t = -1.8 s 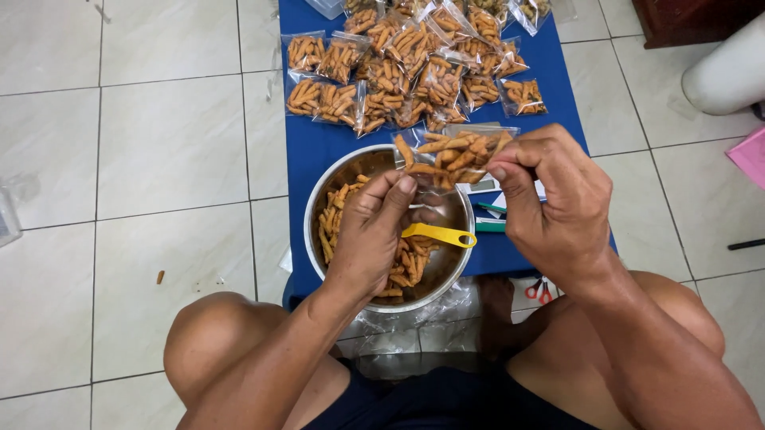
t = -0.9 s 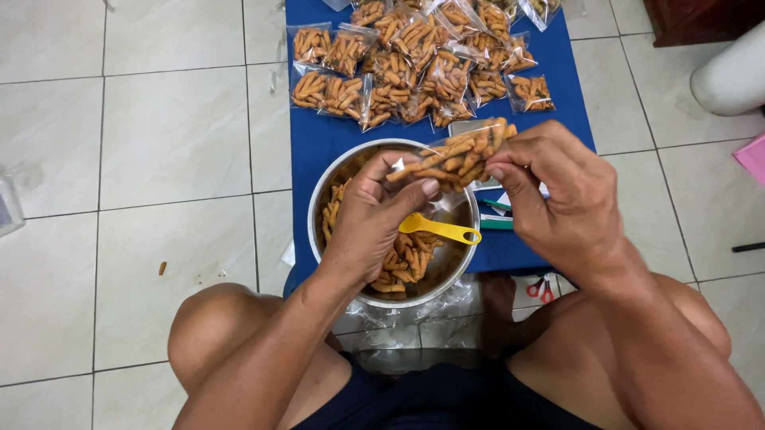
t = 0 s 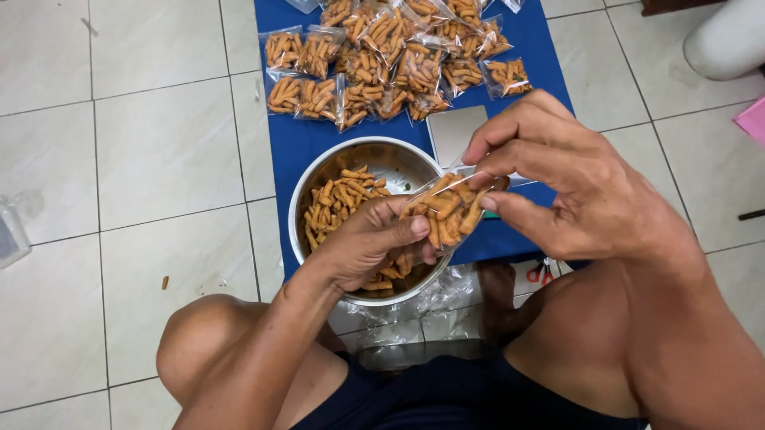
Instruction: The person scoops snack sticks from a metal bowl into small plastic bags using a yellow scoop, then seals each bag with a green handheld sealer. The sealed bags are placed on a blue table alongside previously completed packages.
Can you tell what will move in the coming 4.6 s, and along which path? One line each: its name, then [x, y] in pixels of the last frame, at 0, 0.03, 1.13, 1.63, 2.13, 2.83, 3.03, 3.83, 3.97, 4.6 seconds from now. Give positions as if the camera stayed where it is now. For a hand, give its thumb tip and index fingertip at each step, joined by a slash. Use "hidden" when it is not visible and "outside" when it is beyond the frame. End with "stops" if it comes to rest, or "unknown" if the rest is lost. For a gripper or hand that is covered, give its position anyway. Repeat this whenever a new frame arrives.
small clear plastic bag of snack sticks: [447, 209] [448, 208] [438, 230] [420, 217] [421, 206] [425, 223] [423, 226] [434, 225] [429, 232] [420, 221]
left hand: [429, 226]/[445, 229] [429, 224]/[444, 232] [443, 233]/[444, 228] [429, 215]/[430, 208] [429, 214]/[433, 200] [415, 193]/[430, 215] [415, 190]/[425, 203] [431, 208]/[451, 186] [423, 196]/[454, 196] [423, 206]/[439, 208]
right hand: [486, 198]/[474, 183] [483, 198]/[475, 185] [436, 183]/[449, 191] [429, 190]/[420, 184] [452, 174]/[445, 157] [439, 170]/[445, 165] [440, 177]/[445, 186] [434, 182]/[436, 186] [432, 182]/[438, 188] [423, 199]/[418, 187]

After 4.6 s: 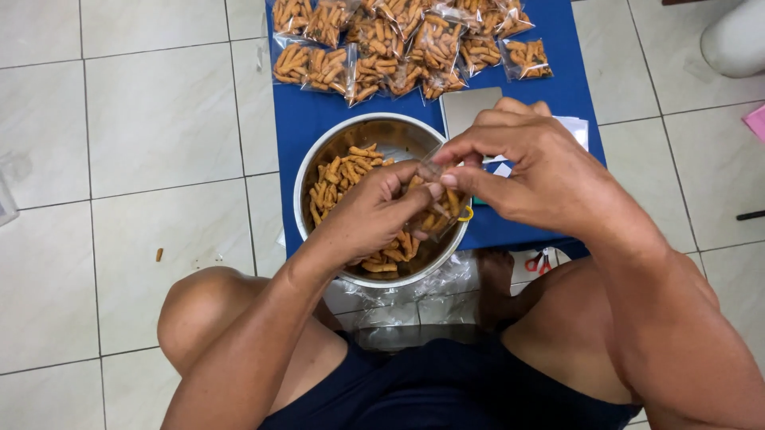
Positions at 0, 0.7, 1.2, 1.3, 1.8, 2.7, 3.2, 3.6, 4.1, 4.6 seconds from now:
small clear plastic bag of snack sticks: [438, 203] [441, 192] [440, 187] [435, 187] [426, 186] [443, 197] [440, 198] [426, 189] [435, 198] [432, 205]
left hand: [442, 188]/[457, 191] [445, 205]/[454, 181] [446, 208]/[452, 180] [446, 211]/[452, 174] [446, 203]/[450, 164] [448, 196]/[468, 185] [449, 204]/[458, 190] [442, 192]/[449, 182] [450, 204]/[456, 194] [452, 215]/[449, 199]
right hand: [443, 180]/[437, 167] [455, 152]/[449, 148] [452, 143]/[454, 141] [444, 150]/[447, 146] [429, 164]/[424, 160] [460, 169]/[462, 155] [454, 161]/[454, 162] [450, 178]/[441, 115] [438, 181]/[446, 176] [425, 172]/[421, 182]

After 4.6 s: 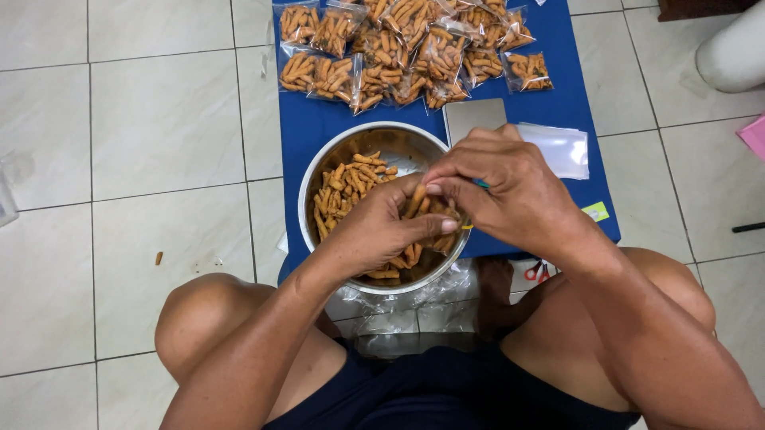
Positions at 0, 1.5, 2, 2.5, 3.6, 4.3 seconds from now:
small clear plastic bag of snack sticks: [435, 213] [411, 202] [424, 221] [431, 182] [385, 162] [414, 161]
left hand: [455, 223]/[451, 207] [419, 165]/[414, 172] [427, 173]/[428, 180] [427, 146]/[425, 134] [367, 132]/[369, 137] [399, 131]/[406, 136]
right hand: [429, 181]/[424, 190] [433, 196]/[432, 167] [432, 185]/[438, 189] [432, 155]/[441, 158] [503, 188]/[467, 169] [490, 185]/[457, 171]

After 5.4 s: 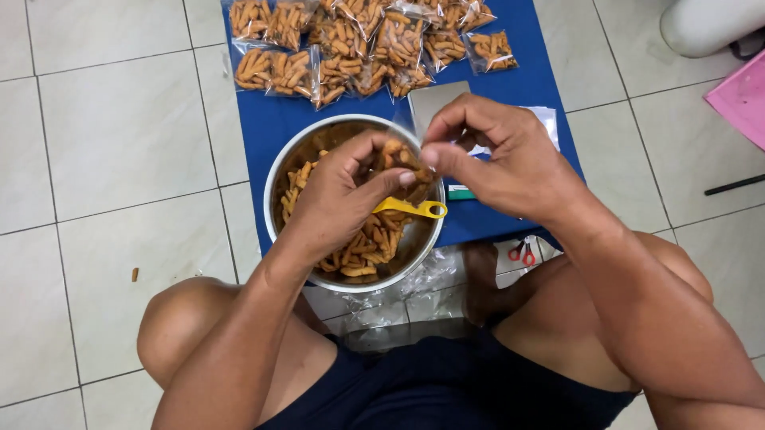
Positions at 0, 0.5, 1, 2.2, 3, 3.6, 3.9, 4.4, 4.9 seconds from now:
small clear plastic bag of snack sticks: [404, 167] [413, 187] [417, 183] [445, 114] stops
left hand: [414, 172]/[417, 160] [419, 185]/[424, 174] [424, 188]/[422, 179] [364, 144]/[366, 123] [368, 148]/[367, 135] [373, 143]/[374, 133] [370, 145]/[370, 134] stops
right hand: [424, 152]/[427, 146] [419, 160]/[418, 164] [416, 147]/[420, 157] [478, 100]/[481, 107] [519, 89]/[529, 81] [515, 105]/[522, 99] [506, 109]/[512, 102] [504, 112]/[499, 110] [501, 112]/[500, 111]

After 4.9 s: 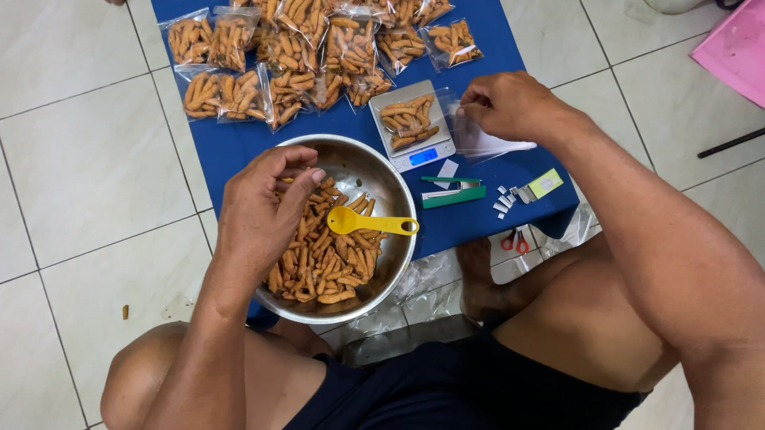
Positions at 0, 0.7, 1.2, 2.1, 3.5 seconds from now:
small clear plastic bag of snack sticks: [410, 122] [408, 122] [402, 123] [364, 223] [356, 248]
left hand: [316, 171]/[317, 154] [313, 171]/[315, 156] [312, 175]/[314, 158] [377, 233]/[387, 224] [365, 253]/[361, 252]
right hand: [465, 108]/[465, 106] [449, 107]/[458, 106] [440, 103]/[447, 110] [413, 183]/[383, 180] [389, 208]/[359, 222]

